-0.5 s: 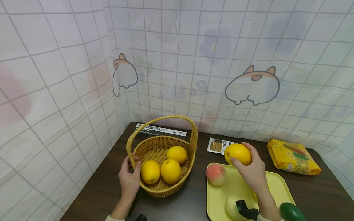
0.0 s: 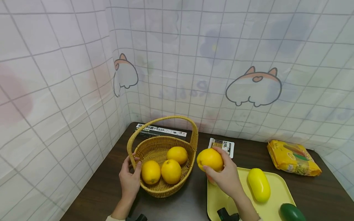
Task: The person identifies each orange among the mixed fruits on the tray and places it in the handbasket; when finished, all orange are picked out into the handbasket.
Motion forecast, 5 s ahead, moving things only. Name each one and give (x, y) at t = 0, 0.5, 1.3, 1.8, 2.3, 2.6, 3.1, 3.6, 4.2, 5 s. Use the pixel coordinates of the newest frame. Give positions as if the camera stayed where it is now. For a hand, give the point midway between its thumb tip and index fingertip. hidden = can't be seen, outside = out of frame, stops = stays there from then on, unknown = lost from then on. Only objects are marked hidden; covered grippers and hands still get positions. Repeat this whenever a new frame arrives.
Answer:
yellow-orange citrus fruit: (210, 160) (187, 164) (171, 155) (164, 154) (160, 153) (161, 152) (158, 154) stops
right hand: (206, 154) (183, 159) (170, 149) (163, 149) (159, 148) (161, 146) (161, 151) (165, 156) (171, 162) (181, 159)

